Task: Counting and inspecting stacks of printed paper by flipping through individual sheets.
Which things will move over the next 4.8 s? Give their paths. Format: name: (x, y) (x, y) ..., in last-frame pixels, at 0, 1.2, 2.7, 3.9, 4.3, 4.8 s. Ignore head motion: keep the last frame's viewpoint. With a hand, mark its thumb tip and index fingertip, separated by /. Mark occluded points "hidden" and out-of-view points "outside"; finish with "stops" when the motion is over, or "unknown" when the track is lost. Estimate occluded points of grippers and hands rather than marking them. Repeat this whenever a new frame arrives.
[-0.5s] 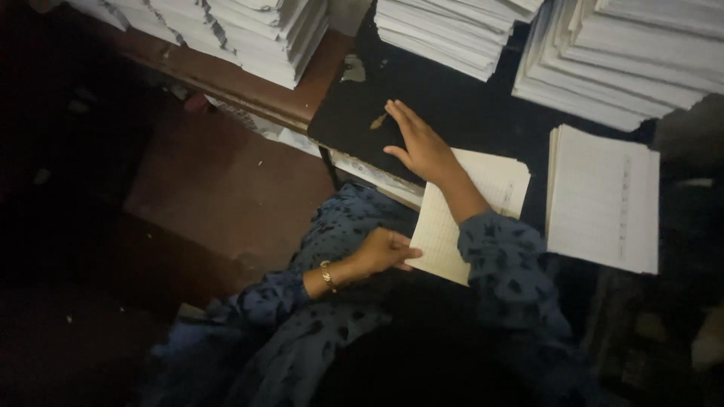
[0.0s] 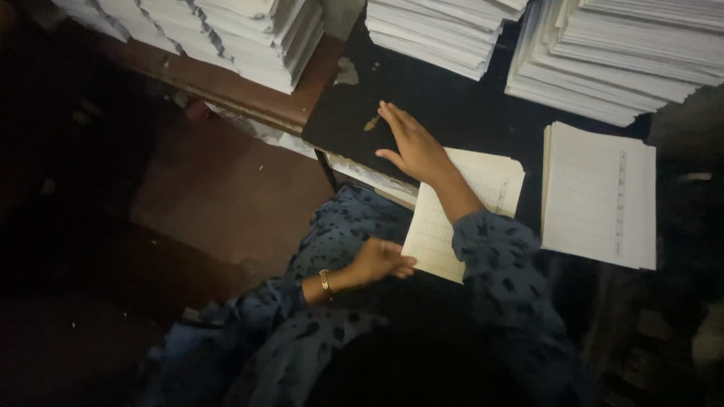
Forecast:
bundle of printed sheets: (464, 209) (476, 179) (388, 157) outside stops
folded printed paper section: (602, 194) (602, 194) (602, 194) (602, 194) (597, 204) (572, 202)
left hand: (414, 261)/(410, 254) (414, 176)/(415, 159) (266, 109)/(310, 104) (257, 174)/(279, 172) (321, 183)/(341, 185) (386, 211)/(401, 216)
right hand: (377, 152)/(381, 105) (498, 207)/(523, 187) (436, 172)/(438, 145) outside (530, 224)/(589, 217) (527, 245)/(548, 221)

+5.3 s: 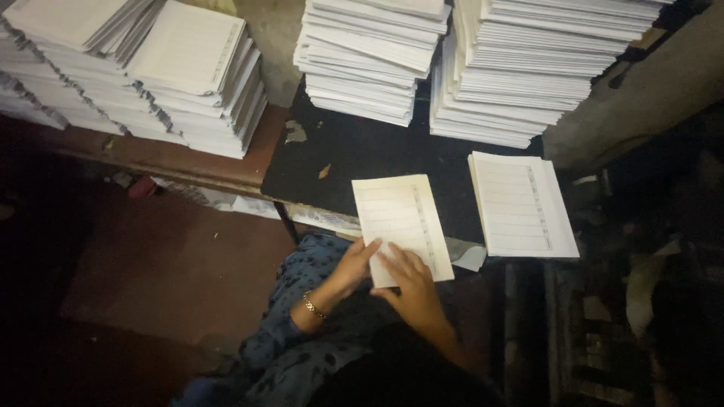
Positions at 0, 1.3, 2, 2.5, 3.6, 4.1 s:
folded printed paper section: (402, 226) (376, 218) (369, 217) (353, 213) (355, 213) (351, 208)
folded printed paper section: (523, 205) (518, 199) (511, 201) (396, 221) (382, 216) hidden
folded printed paper section: hidden hidden hidden (499, 203) (496, 203) (422, 221)
left hand: (381, 238)/(383, 233) (359, 227)/(346, 230) (357, 241)/(353, 235) (360, 252)/(348, 236) (346, 231)/(333, 229) (360, 237)/(348, 226)
right hand: (372, 291)/(376, 254) (482, 232)/(509, 223) (495, 232)/(502, 218) (382, 281)/(379, 260) (450, 237)/(471, 219) (406, 256)/(404, 244)

